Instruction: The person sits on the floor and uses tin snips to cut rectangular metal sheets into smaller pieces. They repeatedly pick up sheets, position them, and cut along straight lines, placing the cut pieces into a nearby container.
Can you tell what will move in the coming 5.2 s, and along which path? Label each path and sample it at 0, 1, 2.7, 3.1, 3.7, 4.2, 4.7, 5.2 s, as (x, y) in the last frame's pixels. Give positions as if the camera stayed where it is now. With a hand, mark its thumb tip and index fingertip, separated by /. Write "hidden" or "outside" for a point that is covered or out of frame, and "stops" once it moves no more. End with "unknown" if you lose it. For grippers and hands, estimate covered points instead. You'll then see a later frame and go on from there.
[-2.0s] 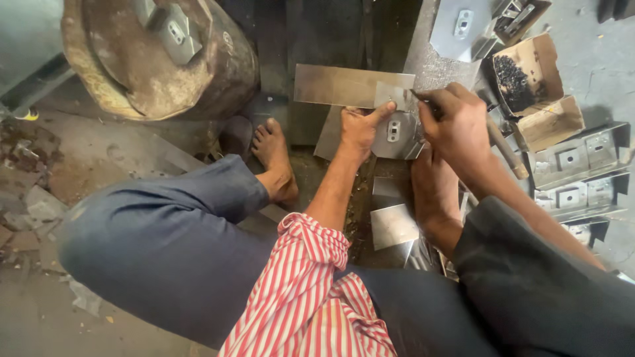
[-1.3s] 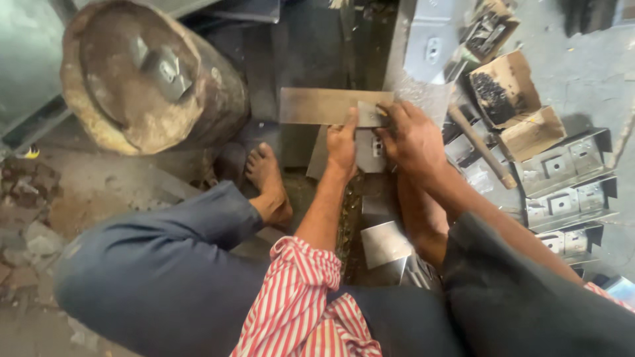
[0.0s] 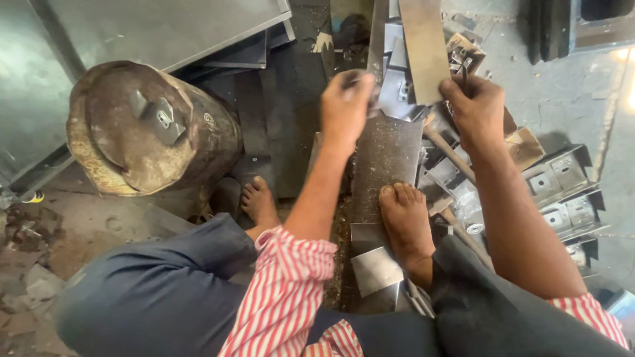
long metal strip: (425, 48) (409, 30) stops
square metal sheet: (376, 271) (364, 249) (289, 140) (388, 137) (388, 137) (388, 137) (388, 137) (359, 136)
hinged metal bracket: (162, 117) (162, 117) (162, 117) (162, 117) (144, 85) (270, 85) (436, 113) (435, 121)
thin metal scriber: (464, 77) (432, 105) hidden hidden hidden hidden hidden hidden
left hand: (367, 79)/(365, 76) (353, 239)/(340, 225) (278, 163)/(267, 151) (63, 153)/(56, 153) (169, 83)/(159, 95) (256, 102)/(252, 95) (375, 137)/(352, 125) (348, 136)/(343, 127)
right hand: (443, 81)/(442, 81) (436, 109)/(426, 107) (421, 142)/(439, 140) (424, 135)/(442, 134) (410, 155)/(422, 153) (404, 135)/(417, 122) (446, 113)/(468, 81) (447, 115)/(462, 84)

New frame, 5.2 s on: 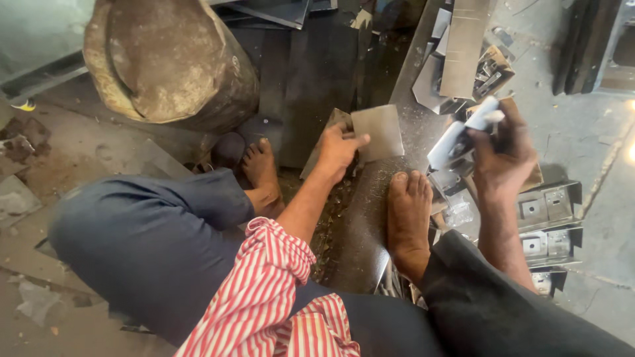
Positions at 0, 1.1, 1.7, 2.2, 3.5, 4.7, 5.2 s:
square metal sheet: (377, 133) (378, 97) (380, 94) (380, 92) hidden (381, 90) (380, 90)
hinged metal bracket: (459, 134) (375, 139) (375, 141) (374, 141) (378, 143) (374, 143) (372, 142)
left hand: (367, 130)/(363, 120) (372, 130)/(368, 107) (381, 126)/(381, 116) (381, 123)/(382, 116) (383, 125)/(385, 122) (381, 125)/(382, 119) (379, 125)/(380, 119)
right hand: (473, 130)/(496, 103) (376, 133)/(380, 111) (382, 119)/(389, 103) (383, 120)/(388, 100) (362, 103)/(342, 106) (370, 115)/(363, 108) (387, 109)/(372, 107)

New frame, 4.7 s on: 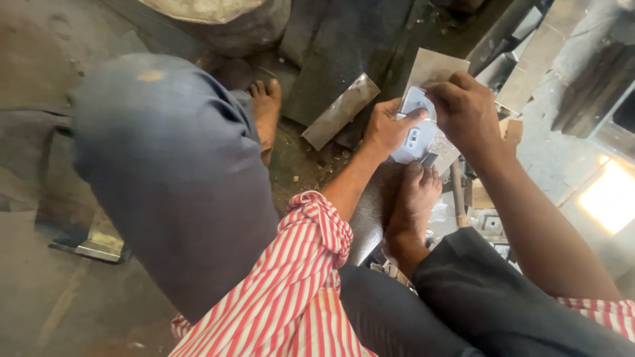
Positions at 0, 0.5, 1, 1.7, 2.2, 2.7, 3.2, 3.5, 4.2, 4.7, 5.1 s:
square metal sheet: (435, 77) (434, 78) (433, 79) (429, 82) (434, 82) (408, 59) (390, 46) (363, 58) hidden hidden hidden
hinged metal bracket: (415, 129) (411, 128) (408, 128) (398, 128) (399, 130) (401, 129) (435, 122) (441, 140) stops
thin metal scriber: (429, 91) (437, 93) (437, 114) (444, 123) (455, 111) (458, 117) (483, 102) (512, 116) hidden hidden hidden
left hand: (425, 114)/(425, 107) (422, 113)/(424, 107) (421, 112)/(422, 108) (419, 111)/(419, 107) (421, 112)/(420, 107) (396, 80)/(400, 83) (385, 66)/(381, 59) (359, 74)/(358, 70) (326, 142)/(318, 134) (334, 141)/(326, 136) (337, 148)/(332, 139)
right hand: (432, 99)/(428, 90) (450, 100)/(436, 92) (440, 121)/(439, 116) (445, 125)/(445, 120) (452, 116)/(453, 111) (444, 125)/(460, 111) (473, 117)/(495, 92) (516, 129)/(515, 120) (412, 188)/(415, 182) (414, 215)/(416, 213) (416, 221)/(416, 220)

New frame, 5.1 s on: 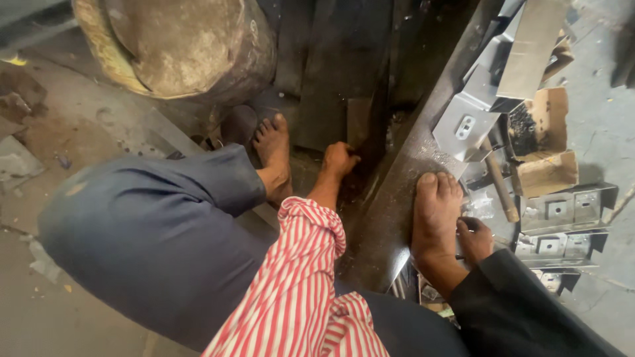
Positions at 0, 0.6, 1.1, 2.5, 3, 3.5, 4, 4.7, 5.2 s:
square metal sheet: hidden hidden (384, 121) (363, 90) (271, 66) hidden (579, 176) (467, 17) outside
left hand: (356, 159)/(349, 151) (362, 137)/(358, 133) (384, 122)/(378, 123) (352, 105)/(361, 114) (264, 145)/(265, 91) unknown
right hand: (458, 219)/(460, 216) (454, 222)/(455, 218) (453, 230)/(453, 227) (507, 241)/(508, 228) (426, 332)/(415, 305) (435, 330)/(418, 296) outside outside (447, 165)/(446, 162)

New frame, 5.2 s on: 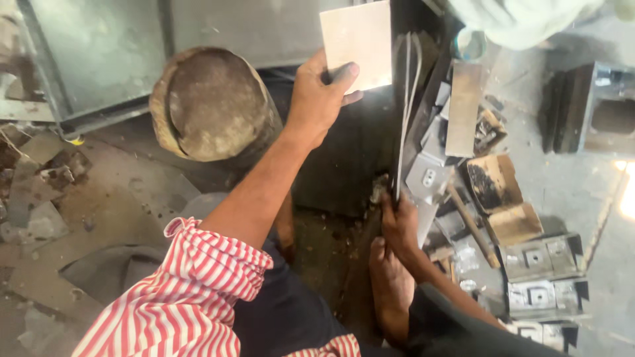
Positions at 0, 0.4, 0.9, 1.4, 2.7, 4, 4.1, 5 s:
square metal sheet: (357, 47) (333, 35) (340, 47) (340, 52) (347, 66) (364, 96) (364, 98) (337, 57)
long tin snips: (405, 114) (380, 140) (365, 138) (365, 136) (366, 134) (382, 130) (384, 130) (355, 139)
left hand: (355, 69)/(354, 51) (334, 52)/(333, 38) (338, 64)/(337, 46) (337, 67)/(335, 43) (345, 78)/(343, 58) (369, 114)/(368, 99) (372, 118)/(369, 99) (325, 66)/(322, 54)
right hand: (385, 195)/(386, 194) (383, 217)/(379, 203) (375, 214)/(375, 199) (374, 215)/(374, 196) (373, 210)/(371, 217) (375, 201)/(377, 208) (375, 201)/(376, 204) (372, 217)/(372, 199)

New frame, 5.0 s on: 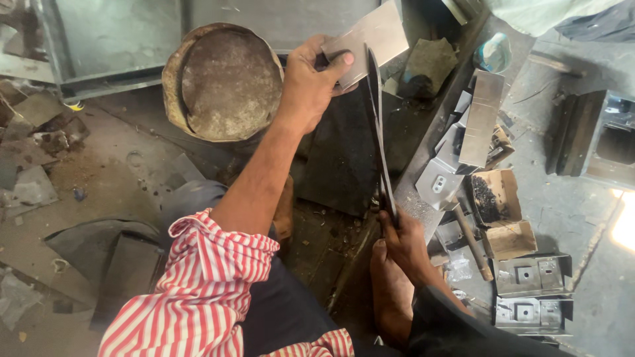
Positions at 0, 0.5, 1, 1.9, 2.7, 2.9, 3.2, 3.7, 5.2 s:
square metal sheet: (365, 48) (364, 54) (363, 56) (358, 55) (359, 67) (356, 71) (354, 71) (352, 74) (324, 60)
long tin snips: (380, 134) (377, 132) (377, 130) (372, 126) (371, 127) (368, 128) stops
left hand: (352, 56)/(349, 44) (350, 63)/(343, 46) (351, 62)/(349, 48) (345, 61)/(343, 47) (348, 79)/(347, 70) (346, 79)/(344, 70) (345, 80)/(344, 73) (345, 91)/(344, 81) (331, 62)/(325, 51)
right hand: (383, 214)/(384, 196) (380, 217)/(379, 200) (380, 213)/(378, 205) (374, 200)/(376, 204) (378, 203)/(377, 208) (377, 202)/(377, 206) (375, 199)/(376, 206) (374, 203)/(374, 205) (377, 212)/(372, 199)

